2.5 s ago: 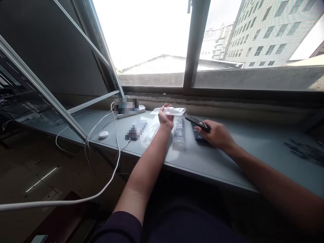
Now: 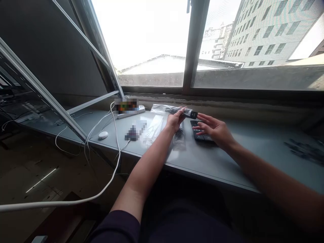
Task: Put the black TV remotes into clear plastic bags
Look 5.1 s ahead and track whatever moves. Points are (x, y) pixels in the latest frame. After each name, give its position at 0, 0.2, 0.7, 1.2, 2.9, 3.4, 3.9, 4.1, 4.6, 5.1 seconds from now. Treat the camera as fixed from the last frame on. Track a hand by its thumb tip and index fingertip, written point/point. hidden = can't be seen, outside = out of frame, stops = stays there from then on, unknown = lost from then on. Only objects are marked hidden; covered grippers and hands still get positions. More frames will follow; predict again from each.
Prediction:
black TV remote: (182, 112) (178, 110) (179, 111) (184, 115) (193, 122) (195, 122) (193, 125) (192, 126) (188, 132) (187, 132)
clear plastic bag: (171, 110) (170, 108) (172, 109) (181, 112) (194, 119) (196, 119) (194, 123) (192, 125) (188, 134) (188, 134)
left hand: (185, 108)/(182, 107) (189, 108)/(186, 106) (190, 109)/(190, 108) (191, 114)/(196, 112) unknown
right hand: (197, 123)/(195, 115) (195, 128)/(190, 125) (192, 132)/(188, 123) (197, 124)/(194, 125) (191, 135)/(188, 127) (193, 134)/(189, 126) (191, 137)/(187, 130) (192, 138)/(186, 131) (189, 138)/(186, 134) (190, 137)/(187, 135)

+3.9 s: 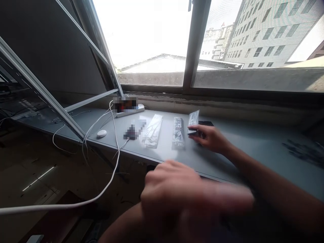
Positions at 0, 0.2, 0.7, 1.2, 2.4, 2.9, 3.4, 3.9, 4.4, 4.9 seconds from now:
black TV remote: (193, 124) (191, 125) (187, 131) stops
clear plastic bag: (193, 122) (191, 124) (187, 133) (187, 134) stops
clear plastic bag: hidden hidden hidden hidden (154, 127) (155, 128) (155, 127) (169, 107) (198, 115) (187, 114)
left hand: (197, 187)/(226, 172) (194, 145)/(206, 139) (184, 134)/(187, 134) (183, 137)/(185, 134) (155, 128)/(155, 130) (158, 127)/(156, 129) (153, 129)/(156, 128) (168, 103)/(163, 96) (194, 105)/(188, 103) (177, 105)/(171, 100)
right hand: (190, 136)/(187, 129) (191, 138)/(185, 130) (188, 137)/(185, 133) (189, 136)/(187, 134) (190, 135)/(188, 135) (190, 135)/(188, 135) (190, 135)/(188, 135) (193, 128)/(196, 112) (202, 118)/(204, 113) (200, 120)/(205, 112)

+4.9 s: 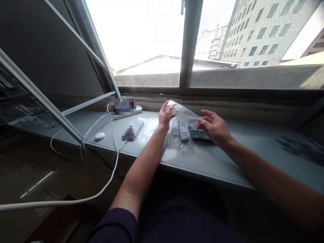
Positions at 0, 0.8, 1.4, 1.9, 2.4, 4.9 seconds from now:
clear plastic bag: (184, 114) (181, 116) (176, 115) (176, 115) (175, 113) (186, 117)
left hand: (174, 106)/(168, 102) (191, 115)/(192, 117) (184, 110)/(184, 117) stops
right hand: (197, 120)/(201, 112) (198, 117)/(202, 114) (198, 121)/(195, 117) (195, 125)/(190, 116) (196, 124)/(191, 118) (189, 131)/(184, 122)

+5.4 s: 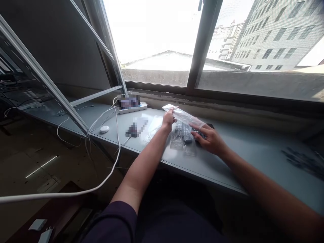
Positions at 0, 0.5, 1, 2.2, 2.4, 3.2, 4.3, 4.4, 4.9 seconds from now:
clear plastic bag: (184, 117) (184, 116) (185, 117) (177, 112) stops
black TV remote: hidden hidden hidden (213, 132) (213, 131) (223, 122) (217, 124) (219, 124) (221, 124)
right hand: (192, 133)/(188, 124) (193, 132)/(189, 124) (192, 133)/(188, 125) (207, 130)/(205, 126) (209, 130)/(208, 124) (221, 123)/(223, 120) (216, 114)/(214, 124) (216, 114)/(214, 123) (222, 116)/(211, 120)

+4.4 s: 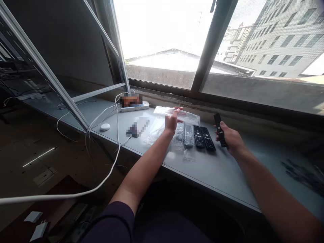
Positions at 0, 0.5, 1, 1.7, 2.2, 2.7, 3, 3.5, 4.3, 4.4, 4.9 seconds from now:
black TV remote: (221, 130) (223, 131) (218, 130) (218, 130) (219, 130) (216, 129) (216, 133) (212, 134) (211, 132) (211, 132) (208, 135)
left hand: (180, 108)/(182, 107) (182, 108)/(183, 107) (183, 108)/(185, 108) (183, 109)/(185, 109) (183, 109)/(185, 110) (183, 110)/(188, 112) (184, 111)/(189, 114) (173, 108)/(178, 106) stops
right hand: (219, 121)/(216, 129) (225, 123)/(213, 126) (224, 124)/(213, 124) (221, 124)/(210, 122) (219, 126)/(210, 124) (217, 125)/(207, 124) (219, 126)/(207, 124) (212, 128)/(204, 126) stops

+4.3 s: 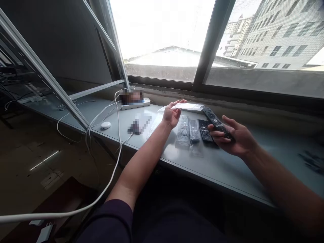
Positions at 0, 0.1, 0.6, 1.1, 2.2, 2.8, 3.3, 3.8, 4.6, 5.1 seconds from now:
black TV remote: (218, 124) (219, 125) (216, 127) (215, 123) (216, 129) (217, 118) (216, 123) (212, 126) (217, 127) (217, 125)
right hand: (220, 118)/(211, 118) (220, 118)/(210, 119) (218, 120)/(209, 119) (216, 122)/(210, 118) (210, 128)/(210, 123) (213, 122)/(214, 121) (222, 117)/(209, 121) (215, 122)/(208, 120) (217, 121)/(209, 119) (218, 118)/(209, 118)

